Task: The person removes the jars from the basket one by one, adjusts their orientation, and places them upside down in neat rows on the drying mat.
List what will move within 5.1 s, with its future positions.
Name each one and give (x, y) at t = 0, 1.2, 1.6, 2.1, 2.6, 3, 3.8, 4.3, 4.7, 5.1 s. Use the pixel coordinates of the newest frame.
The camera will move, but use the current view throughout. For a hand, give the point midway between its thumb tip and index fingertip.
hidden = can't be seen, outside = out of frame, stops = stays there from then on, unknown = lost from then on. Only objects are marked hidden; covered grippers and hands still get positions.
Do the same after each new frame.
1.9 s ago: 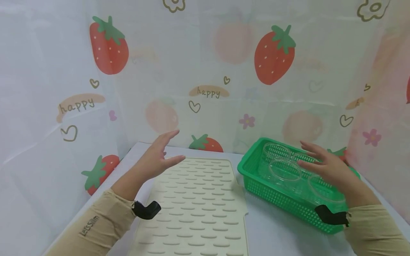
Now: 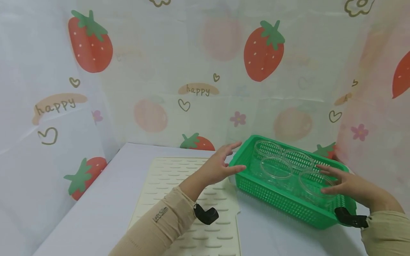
clear plastic jar: (315, 192) (305, 191) (303, 190) (302, 190) (300, 189) (299, 190) (297, 190) (296, 190) (296, 189) (301, 183)
left hand: (239, 153) (235, 158) (235, 159) stops
right hand: (308, 173) (301, 176) (298, 176) (296, 176) (296, 175) (294, 176) (291, 177) (290, 177) (290, 175) (295, 171)

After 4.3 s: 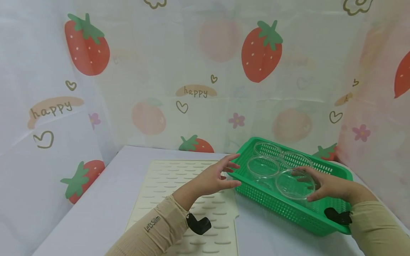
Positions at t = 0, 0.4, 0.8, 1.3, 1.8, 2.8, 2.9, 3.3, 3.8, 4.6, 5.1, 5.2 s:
clear plastic jar: (295, 193) (295, 192) (300, 186) (307, 179) (302, 163) (247, 155) (240, 155) (226, 158) (218, 161) (213, 163) (209, 163) (209, 163)
left hand: (235, 165) (235, 165) (234, 165) (232, 163) (225, 160) (203, 156) (200, 156) (193, 159) (189, 162) (194, 166) (190, 163) (190, 163)
right hand: (290, 179) (290, 178) (295, 173) (303, 164) (301, 151) (251, 146) (246, 146) (235, 151) (229, 154) (227, 156) stops

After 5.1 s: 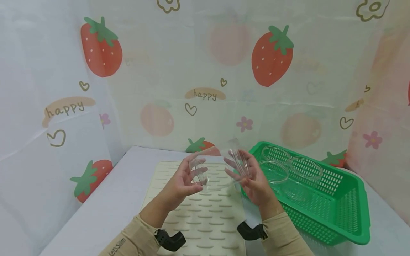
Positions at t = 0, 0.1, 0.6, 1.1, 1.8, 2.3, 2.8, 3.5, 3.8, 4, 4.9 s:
clear plastic jar: (219, 166) (219, 166) (215, 165) (215, 169) (217, 177) (212, 182) (208, 186) (209, 181) (211, 177) (212, 175) (199, 164)
left hand: (199, 165) (199, 165) (195, 162) (194, 164) (199, 172) (202, 175) (205, 180) (203, 175) (200, 171) (199, 171) (176, 160)
right hand: (235, 161) (235, 161) (235, 158) (244, 149) (220, 165) (212, 176) (211, 182) (213, 179) (215, 174) (216, 173) (199, 165)

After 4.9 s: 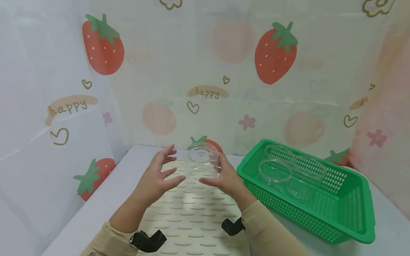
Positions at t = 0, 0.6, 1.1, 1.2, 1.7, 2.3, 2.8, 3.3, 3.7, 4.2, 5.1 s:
clear plastic jar: (203, 163) (183, 159) (180, 154) (179, 154) (177, 157) (176, 161) stops
left hand: (179, 159) (174, 159) (174, 162) (173, 163) (171, 163) (169, 163) (169, 163) (171, 163) (175, 161) (181, 157) (195, 156)
right hand: (202, 163) (184, 157) (180, 152) (179, 152) (178, 154) (177, 156) (181, 152) (189, 142) (199, 136) (216, 136) (246, 147)

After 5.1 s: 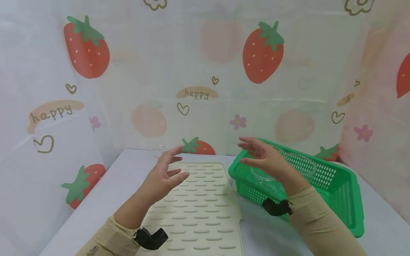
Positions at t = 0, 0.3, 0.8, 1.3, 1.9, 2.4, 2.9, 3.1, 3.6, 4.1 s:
clear plastic jar: (267, 178) (267, 178) (267, 178) (267, 178) (267, 178) (267, 178) (261, 178) (259, 177) (255, 175) (254, 175)
left hand: (185, 158) (189, 163) (193, 164) stops
right hand: (236, 147) (246, 144) (262, 144) (271, 148) (270, 157) (268, 161) (262, 164) (260, 165) (254, 167) (253, 167)

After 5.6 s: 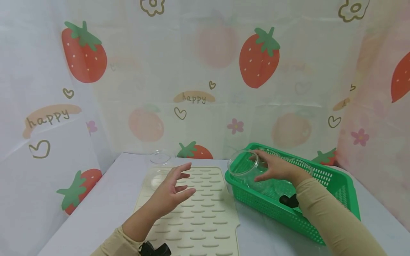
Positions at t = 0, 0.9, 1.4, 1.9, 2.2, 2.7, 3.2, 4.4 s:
clear plastic jar: (248, 173) (253, 164) (253, 158) (245, 159) (237, 163) (221, 163) (212, 161) (202, 163)
right hand: (245, 163) (250, 154) (252, 149) (246, 152) (239, 157) (228, 157) (219, 156) (213, 156)

